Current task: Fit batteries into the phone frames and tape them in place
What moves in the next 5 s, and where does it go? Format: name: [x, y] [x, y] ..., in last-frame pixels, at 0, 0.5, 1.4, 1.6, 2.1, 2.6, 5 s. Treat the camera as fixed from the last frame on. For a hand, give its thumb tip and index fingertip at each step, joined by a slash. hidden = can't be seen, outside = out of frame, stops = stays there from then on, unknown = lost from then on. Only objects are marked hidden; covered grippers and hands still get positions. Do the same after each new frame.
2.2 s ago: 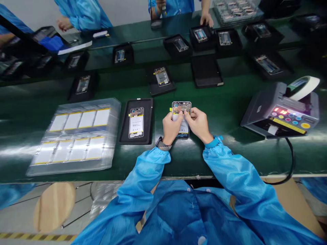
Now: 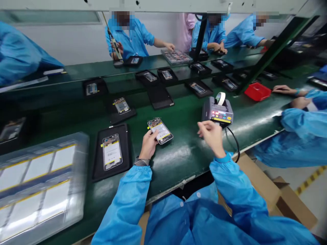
phone frame with fitted battery: [160, 131] [160, 133] [161, 134] [161, 134] [160, 134] [161, 133] [128, 101]
open phone frame: [198, 88] [198, 88] [198, 88] [198, 88] [198, 88] [198, 88] [180, 91]
small piece of tape: [216, 125] [217, 126] [183, 137] [170, 141] [169, 141] [169, 141] hidden
left hand: [160, 129]/[159, 128] [163, 132]/[159, 129] [166, 133]/[163, 129] stops
right hand: [198, 122]/[199, 126] [217, 123]/[219, 129] [185, 136]/[188, 139] [169, 139]/[174, 141] [170, 140]/[173, 142] [169, 137]/[174, 134] [182, 95]/[188, 91]

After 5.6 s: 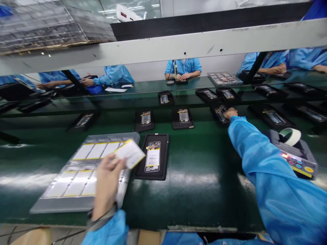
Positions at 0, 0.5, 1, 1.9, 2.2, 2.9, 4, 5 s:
open phone frame: [220, 115] [204, 127] [194, 151] [199, 155] [198, 158] [196, 161] [200, 161] [199, 160]
white battery with yellow edges: [130, 154] [189, 150] [194, 155] [202, 159] [201, 163] [199, 165] [202, 167] [202, 163]
left hand: [128, 157]/[119, 156] [186, 148]/[182, 142] [190, 152]/[187, 146] [199, 158]/[192, 156] [198, 153]/[195, 158] [196, 154]/[196, 157] [199, 157]/[198, 159] [203, 160]/[199, 153]

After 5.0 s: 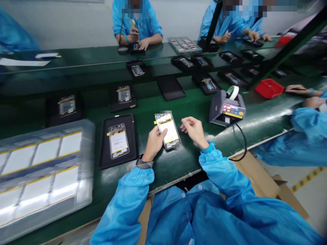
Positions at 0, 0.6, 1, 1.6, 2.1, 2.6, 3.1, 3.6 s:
open phone frame: [168, 131] [165, 131] [167, 130] [168, 130] [167, 130] [167, 130] [164, 127] [153, 122]
white battery with yellow edges: [168, 131] [167, 132] [168, 132] [169, 132] [168, 132] [168, 132] [164, 130] [154, 124]
small piece of tape: [227, 120] [228, 121] [224, 123] [174, 141] [172, 141] [172, 141] hidden hidden
left hand: [170, 129]/[167, 125] [168, 129]/[164, 126] [169, 129]/[166, 126] [169, 129]/[167, 125] [169, 129]/[166, 125] [169, 129]/[167, 124] [164, 127]/[162, 122] [151, 120]/[151, 120]
right hand: [183, 119]/[184, 123] [228, 120]/[228, 124] [221, 124]/[221, 126] [175, 139]/[177, 141] [173, 139]/[176, 142] [170, 135]/[173, 136] [163, 141]/[166, 134] [152, 129]/[156, 128]

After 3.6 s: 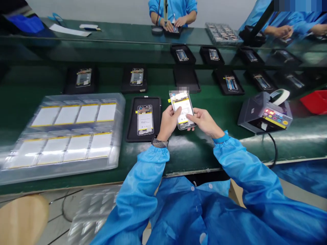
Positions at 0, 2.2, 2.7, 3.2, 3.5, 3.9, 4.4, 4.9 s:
open phone frame: [182, 110] [177, 72] stops
open phone frame: [231, 83] [223, 79] [217, 87] [208, 98] [201, 107] [197, 112] [197, 113] [201, 116]
white battery with yellow edges: [183, 112] [177, 74] stops
white battery with yellow edges: [107, 112] hidden hidden [154, 90] [191, 108] [192, 113] [193, 115] [197, 119]
right hand: [185, 115]/[185, 116] [217, 80]/[225, 83] unknown

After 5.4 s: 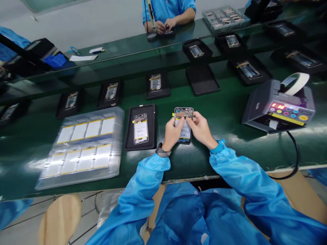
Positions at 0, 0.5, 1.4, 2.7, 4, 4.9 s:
small piece of tape: [273, 125] [273, 125] [273, 125] [273, 125] [210, 134] [191, 133]
right hand: [184, 119]/[185, 117] [184, 118]/[185, 116] [185, 118]/[184, 115] [192, 120]/[190, 121] [214, 134]/[216, 136] [191, 133]/[194, 137]

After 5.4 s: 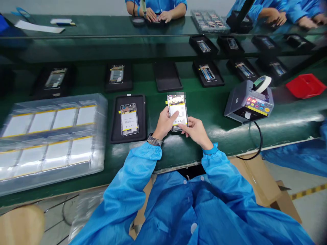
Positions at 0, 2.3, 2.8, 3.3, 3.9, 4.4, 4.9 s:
open phone frame: [178, 112] [153, 71] stops
open phone frame: [207, 73] [195, 74] [194, 74] [188, 85] [177, 109] [179, 108] [180, 113]
white battery with yellow edges: [178, 114] [153, 72] stops
white battery with yellow edges: [86, 115] [86, 115] [86, 114] [141, 98] [176, 110] [177, 110] [180, 117]
left hand: [181, 111]/[177, 107] [71, 120]/[66, 122] [69, 111]/[68, 115] [134, 95]/[131, 96] [176, 108]/[173, 106] [176, 110]/[171, 103] [183, 108]/[178, 113]
right hand: [178, 125]/[183, 124] [194, 76]/[204, 72] [190, 79]/[202, 68] unknown

